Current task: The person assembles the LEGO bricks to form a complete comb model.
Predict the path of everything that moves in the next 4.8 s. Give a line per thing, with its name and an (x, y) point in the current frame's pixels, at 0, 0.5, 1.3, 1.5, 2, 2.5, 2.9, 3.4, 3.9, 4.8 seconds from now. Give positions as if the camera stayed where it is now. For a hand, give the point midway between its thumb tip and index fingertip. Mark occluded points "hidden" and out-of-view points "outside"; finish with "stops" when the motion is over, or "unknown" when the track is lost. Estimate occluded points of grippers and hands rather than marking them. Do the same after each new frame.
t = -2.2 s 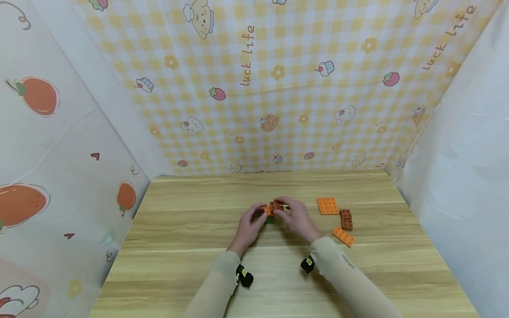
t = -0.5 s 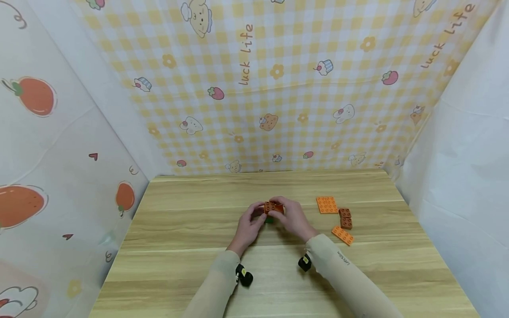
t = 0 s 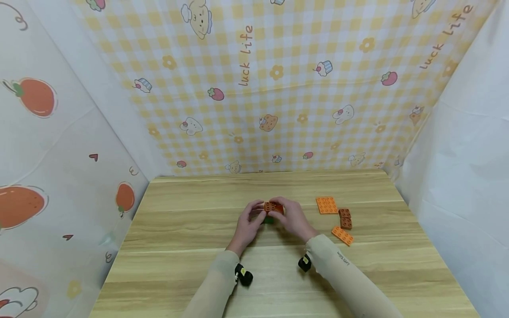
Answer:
right hand: (266, 208) (266, 208) (267, 207) (267, 207) (267, 208) (267, 207) (267, 208) (280, 203) (303, 205) (314, 211)

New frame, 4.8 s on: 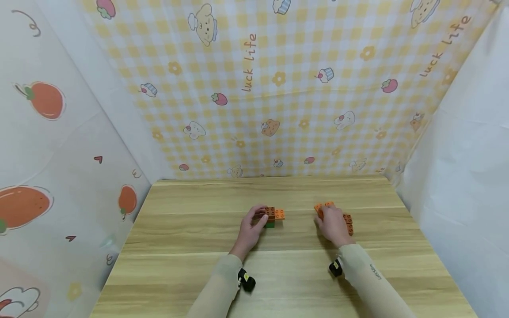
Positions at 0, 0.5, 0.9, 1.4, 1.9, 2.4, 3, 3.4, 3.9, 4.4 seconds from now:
flat orange LEGO plate: (321, 210) (321, 210) (319, 212) (318, 214) (316, 216) (315, 213) (312, 209) (306, 206) (295, 204) (287, 205)
right hand: (316, 216) (318, 214) (316, 216) (317, 221) (317, 223) (314, 214) (312, 210) (305, 208) (294, 205) (286, 206)

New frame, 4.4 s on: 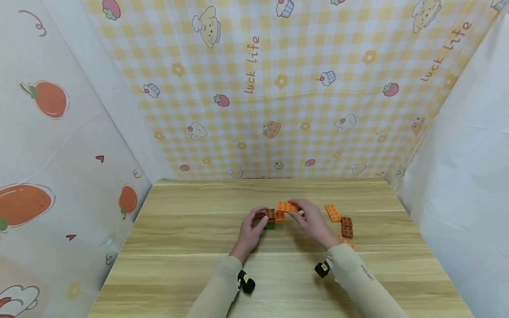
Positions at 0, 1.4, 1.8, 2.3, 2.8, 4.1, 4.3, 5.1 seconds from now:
flat orange LEGO plate: (288, 207) (276, 210) stops
right hand: (286, 207) (276, 212) (275, 212) stops

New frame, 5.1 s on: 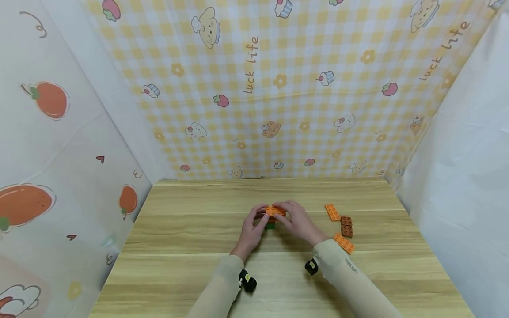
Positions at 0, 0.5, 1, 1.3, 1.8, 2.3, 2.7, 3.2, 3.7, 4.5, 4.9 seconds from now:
brown square LEGO brick: (347, 231) (347, 231) (347, 231) (347, 231) (347, 231) (347, 231) (346, 230) (346, 230) (347, 228) (348, 226) (343, 221)
right hand: (271, 211) (271, 212) (271, 212) (271, 211) (276, 209) (304, 210) (326, 215) (340, 222) (346, 234) (348, 229) (340, 221)

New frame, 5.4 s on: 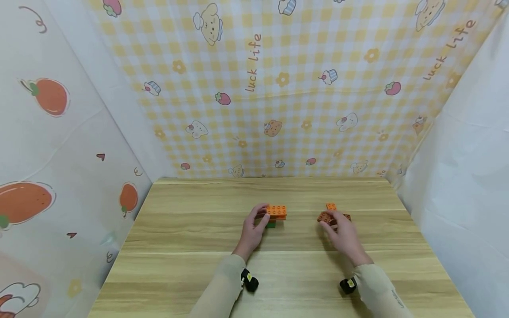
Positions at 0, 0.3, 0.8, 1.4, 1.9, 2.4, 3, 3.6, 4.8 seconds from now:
brown square LEGO brick: (324, 217) (313, 212) (295, 203) (280, 203) (275, 206) stops
right hand: (321, 218) (310, 214) (293, 203) (276, 203) (272, 206) (270, 207) stops

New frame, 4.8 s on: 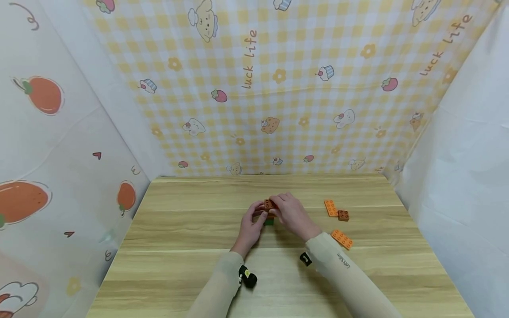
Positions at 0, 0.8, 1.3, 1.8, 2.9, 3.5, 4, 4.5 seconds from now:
right hand: (266, 206) (266, 205) (267, 205) (268, 205) (268, 205) (290, 212) (312, 223) (333, 237)

